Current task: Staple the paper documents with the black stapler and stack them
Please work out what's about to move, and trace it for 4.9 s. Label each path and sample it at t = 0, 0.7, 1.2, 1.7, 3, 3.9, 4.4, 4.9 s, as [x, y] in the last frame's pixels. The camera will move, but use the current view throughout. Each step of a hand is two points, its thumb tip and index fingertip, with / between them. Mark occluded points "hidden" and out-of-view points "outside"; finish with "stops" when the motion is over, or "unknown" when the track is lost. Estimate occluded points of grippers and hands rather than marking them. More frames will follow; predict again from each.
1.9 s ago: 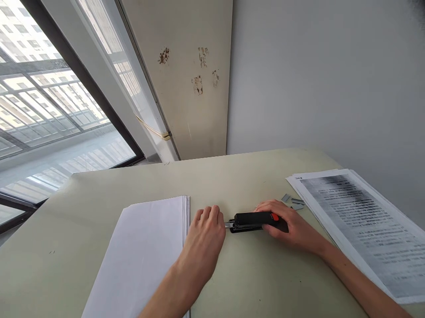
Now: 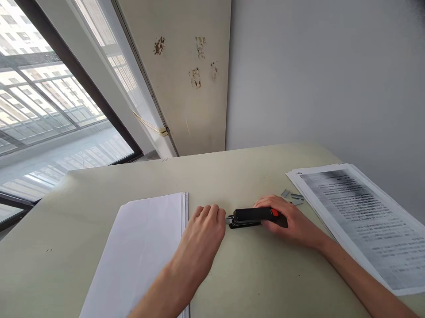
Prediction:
left hand: [200, 235]/[216, 236] [215, 229]/[223, 230] [215, 227]/[224, 223] [218, 229]/[224, 225] [215, 239]/[217, 218] [235, 243]/[237, 217] [237, 243]/[239, 219] [234, 239]/[242, 220]

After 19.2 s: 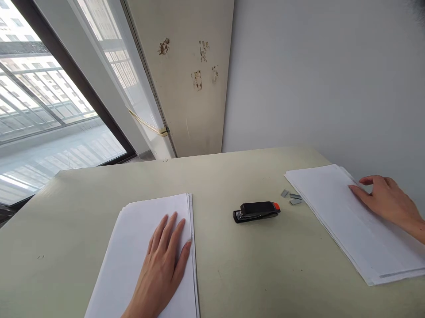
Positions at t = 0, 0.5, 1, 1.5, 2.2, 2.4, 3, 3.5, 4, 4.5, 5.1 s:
black stapler: [257, 211] [257, 211] [254, 217] [251, 219] [251, 221] [251, 221] [250, 220] [252, 221] [263, 220] [267, 242] [264, 206]
strip of staples: hidden hidden hidden hidden hidden hidden [223, 228] [222, 227] hidden hidden [228, 250]
left hand: [187, 245]/[186, 220] [187, 244]/[185, 221] [187, 247]/[185, 223] [187, 247]/[186, 223] [186, 249]/[186, 225] [185, 249]/[185, 225] [185, 248]/[184, 223] [189, 247]/[192, 226] [217, 212]/[237, 217] [236, 227]/[253, 230] [233, 232]/[238, 229]
right hand: [352, 183]/[361, 184] [289, 199]/[288, 187] [251, 221]/[249, 212] [268, 206]/[260, 207] [267, 207]/[256, 211] [266, 207]/[256, 211] [266, 204]/[255, 210] [254, 223]/[253, 218] [267, 206]/[260, 217] [263, 218]/[261, 231] [271, 208]/[262, 200]

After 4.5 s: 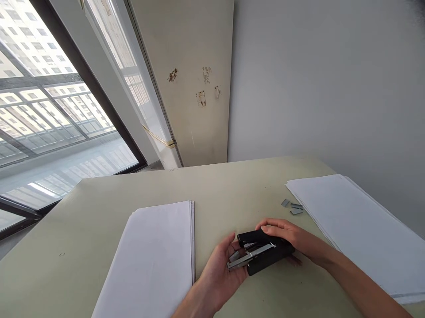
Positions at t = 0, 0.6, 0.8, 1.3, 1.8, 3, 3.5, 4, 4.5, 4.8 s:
black stapler: [264, 250] [263, 214] [259, 219] [252, 225] [252, 225] [252, 225] [252, 225] [254, 226] [253, 230] [250, 236]
strip of staples: hidden [225, 255] [224, 259] [228, 262] [237, 270] [281, 208] stops
left hand: [235, 234]/[252, 237] [232, 239]/[236, 236] [230, 242]/[232, 239] [227, 234]/[242, 238] [232, 233]/[255, 243] [198, 235]/[196, 240] [172, 224]/[167, 244] [203, 242]/[199, 255] [203, 248]/[207, 246] [208, 252]/[209, 228]
right hand: [259, 225]/[259, 239] [268, 215]/[261, 208] [260, 222]/[256, 214] [256, 232]/[250, 218] [245, 267]/[237, 265] [281, 209]/[284, 210] [275, 209]/[270, 208] [254, 230]/[252, 223] [253, 237]/[249, 227] [251, 243]/[247, 236]

